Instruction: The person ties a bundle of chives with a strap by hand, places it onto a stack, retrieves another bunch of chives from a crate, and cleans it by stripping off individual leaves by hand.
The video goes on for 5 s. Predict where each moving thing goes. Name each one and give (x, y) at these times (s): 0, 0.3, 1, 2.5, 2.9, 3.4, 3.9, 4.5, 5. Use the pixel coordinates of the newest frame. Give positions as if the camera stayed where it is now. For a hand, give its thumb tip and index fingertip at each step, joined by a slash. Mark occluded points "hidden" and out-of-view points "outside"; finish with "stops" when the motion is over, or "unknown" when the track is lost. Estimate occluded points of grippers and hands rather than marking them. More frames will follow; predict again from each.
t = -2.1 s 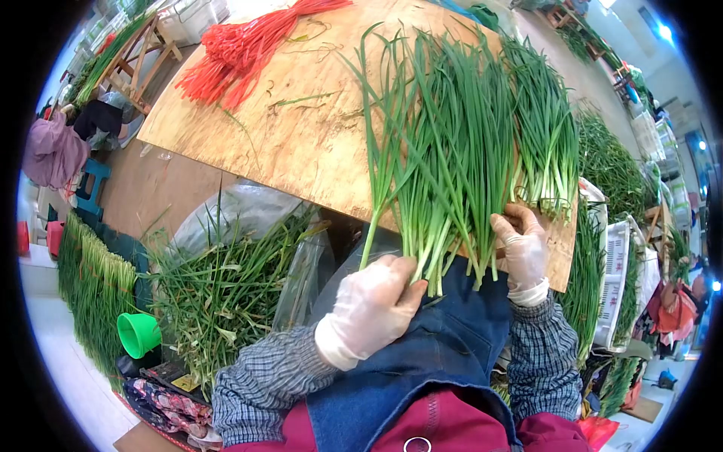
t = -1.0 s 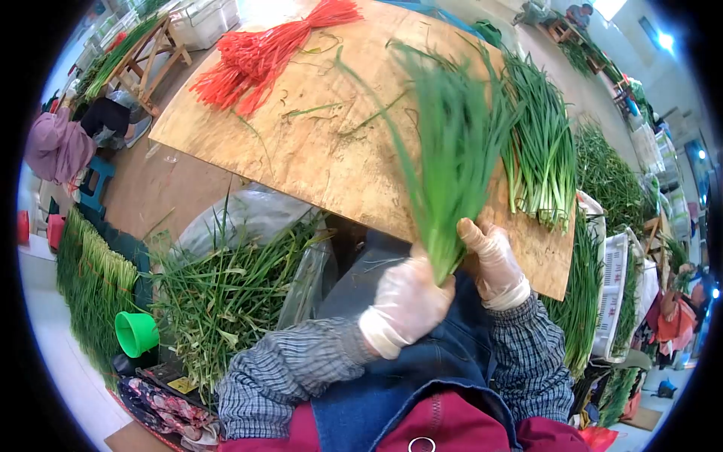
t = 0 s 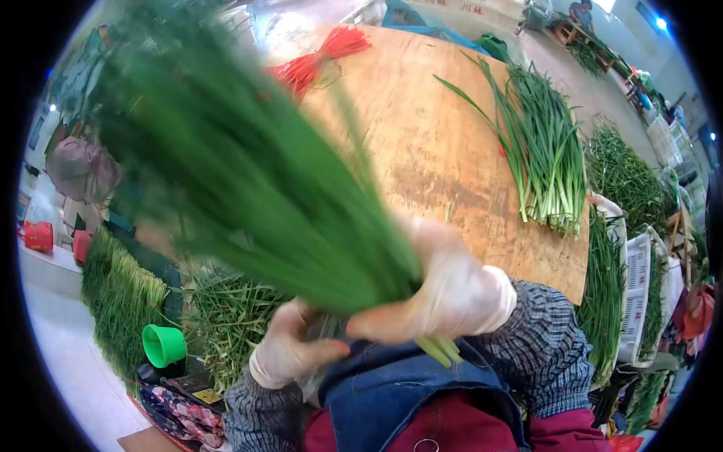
bunch of green chives: (282, 203) (403, 191) (381, 226) (553, 83) (601, 124) (565, 144) (543, 152) (541, 143) (540, 147)
left hand: (350, 356)/(344, 286) (363, 210)/(367, 207) (395, 288)/(387, 251) (558, 103)/(559, 84) (618, 106)/(605, 114) (583, 121)/(571, 132) (532, 102)/(523, 111) (525, 171)/(525, 164) (503, 158)/(492, 154)
right hand: (355, 328)/(331, 241) (381, 236)/(375, 232) (384, 240)/(370, 243) (542, 54)/(541, 37) (598, 73)/(591, 81) (571, 101)/(571, 116) (539, 129)/(564, 122) (528, 135)/(557, 112) (528, 133)/(556, 115)

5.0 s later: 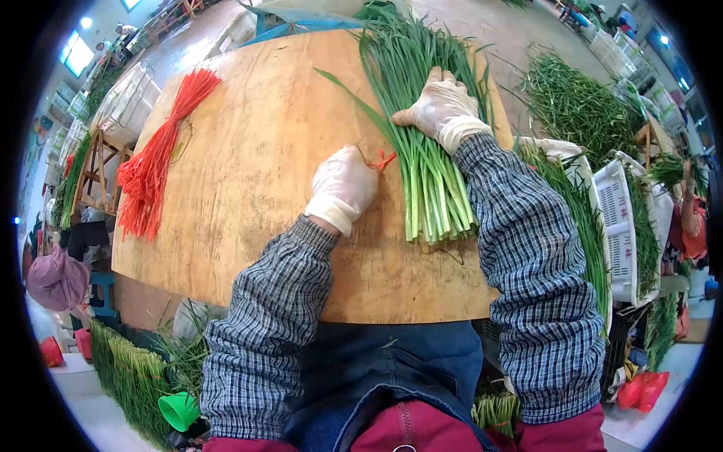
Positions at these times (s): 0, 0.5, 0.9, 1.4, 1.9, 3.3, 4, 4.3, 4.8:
bunch of green chives: (427, 127) (427, 126) (445, 134) (445, 134) (445, 134) (416, 131) (417, 130) (403, 141) (391, 139)
red tying strap: (385, 160) (390, 154) (523, 163) (528, 167) (524, 151) (397, 125) (408, 122) (360, 120) (341, 127)
left hand: (369, 167)/(358, 166) (380, 150)/(376, 152) (392, 138)/(393, 147) (389, 137)/(391, 144) (388, 133)/(392, 138) (373, 123)/(362, 125) (395, 131)/(390, 127) (367, 131)/(372, 133) (346, 140)/(352, 141)
right hand: (400, 118)/(440, 75) (402, 105)/(446, 74) (464, 52)/(493, 57) (533, 180)/(527, 194) (522, 152)/(522, 147) (408, 139)/(409, 137) (412, 135)/(412, 134) (371, 123)/(369, 127) (346, 127)/(352, 130)

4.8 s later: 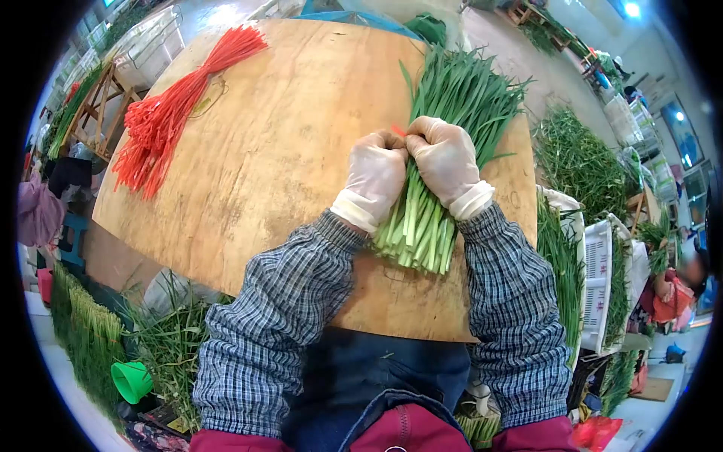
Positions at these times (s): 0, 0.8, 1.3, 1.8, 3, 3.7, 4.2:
bunch of green chives: (443, 158) (434, 155) (433, 157) (433, 157) (448, 158) (405, 131) (473, 71)
red tying strap: (400, 132) (391, 150) (393, 152) (393, 151) (430, 149) (396, 138) (464, 156)
left hand: (401, 147)/(406, 149) (382, 147)/(385, 153) (382, 142)/(386, 150) (388, 146)/(392, 140) (427, 143)/(425, 141) (351, 127)/(350, 136) (410, 107)/(417, 91)
right hand: (411, 135)/(411, 139) (399, 153)/(402, 151) (402, 154)/(404, 152) (402, 151)/(405, 151) (415, 159)/(432, 134) (444, 83)/(434, 96) outside

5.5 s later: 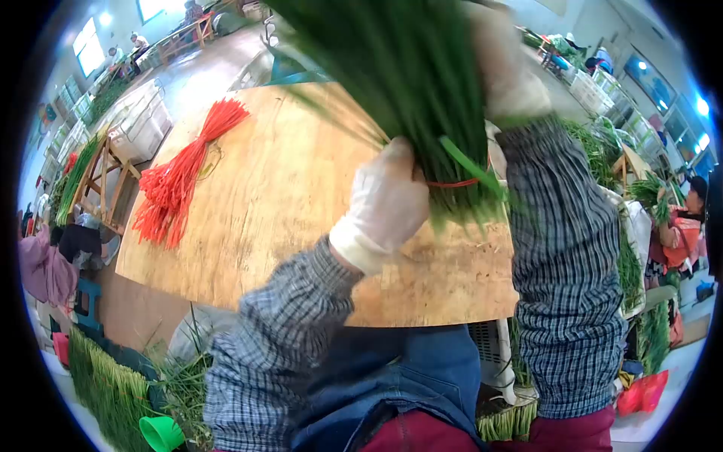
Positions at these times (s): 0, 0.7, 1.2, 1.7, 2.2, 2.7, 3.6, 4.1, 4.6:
bunch of green chives: (412, 90) (353, 185) (360, 192) (355, 196) (356, 199) (354, 204) (348, 218) stops
red tying strap: (450, 184) (428, 213) (414, 235) (414, 241) (415, 241) (412, 237) (403, 272) (407, 265) hidden
left hand: (417, 171)/(412, 164) (407, 236)/(408, 240) (400, 240)/(401, 246) (390, 243)/(391, 251) (392, 252)/(389, 259) (391, 248)/(395, 250) (392, 288)/(393, 296) (397, 285)/(397, 294) (426, 258)/(422, 274)
right hand: (430, 16)/(417, 9) (429, 242)/(461, 199) (411, 234)/(429, 185) (400, 243)/(427, 186) (402, 229)/(431, 188) (399, 242)/(424, 193) (408, 257)/(423, 208) (404, 266)/(423, 200) (412, 250)/(423, 220)

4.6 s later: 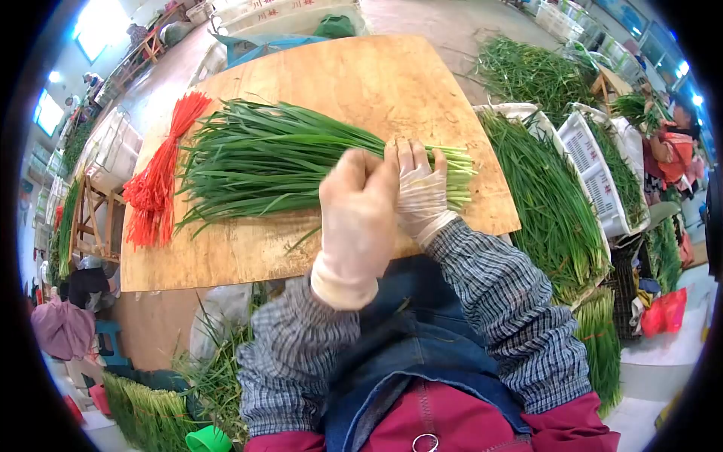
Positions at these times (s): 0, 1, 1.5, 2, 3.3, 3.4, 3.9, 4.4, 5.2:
bunch of green chives: (316, 160) (345, 156) (360, 158) (356, 157) (351, 149) (360, 145) (436, 48) (604, 269) (579, 368)
red tying strap: hidden hidden (388, 155) (388, 155) hidden hidden (570, 123) (676, 279) (624, 382)
left hand: (391, 161)/(391, 178) (383, 186)/(403, 113) (447, 165)/(467, 155) (453, 166)/(464, 159) (411, 169)/(428, 92) (414, 163)/(441, 87) (598, 112)/(591, 13) (599, 303)/(619, 249) (553, 368)/(581, 340)
right hand: (389, 175)/(393, 142) (469, 253)/(472, 231) (488, 129)/(469, 130) (473, 134)/(457, 129) (559, 120)/(525, 106) (516, 112)/(473, 102) (549, 185)/(536, 86) (669, 282)/(671, 260) (597, 397)/(597, 385)

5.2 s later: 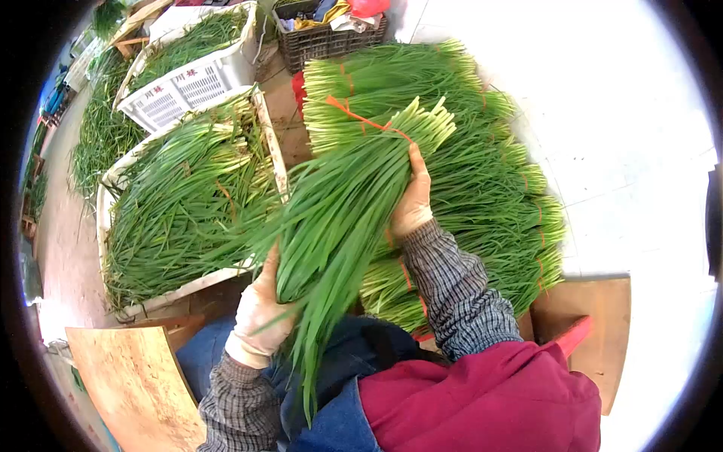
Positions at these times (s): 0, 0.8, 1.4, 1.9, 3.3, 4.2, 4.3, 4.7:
bunch of green chives: (345, 198) (433, 224) (504, 306) (484, 303) hidden hidden hidden hidden
red tying strap: (378, 125) (503, 170) (556, 295) (544, 285) hidden hidden hidden hidden
left hand: (310, 299)/(278, 235) (265, 327)/(247, 325) (256, 332)/(245, 336) (255, 327)/(244, 330) outside outside unknown
right hand: (415, 145)/(394, 139) (509, 189)/(501, 186) (534, 275)/(539, 285) (504, 262)/(517, 266) outside outside stops

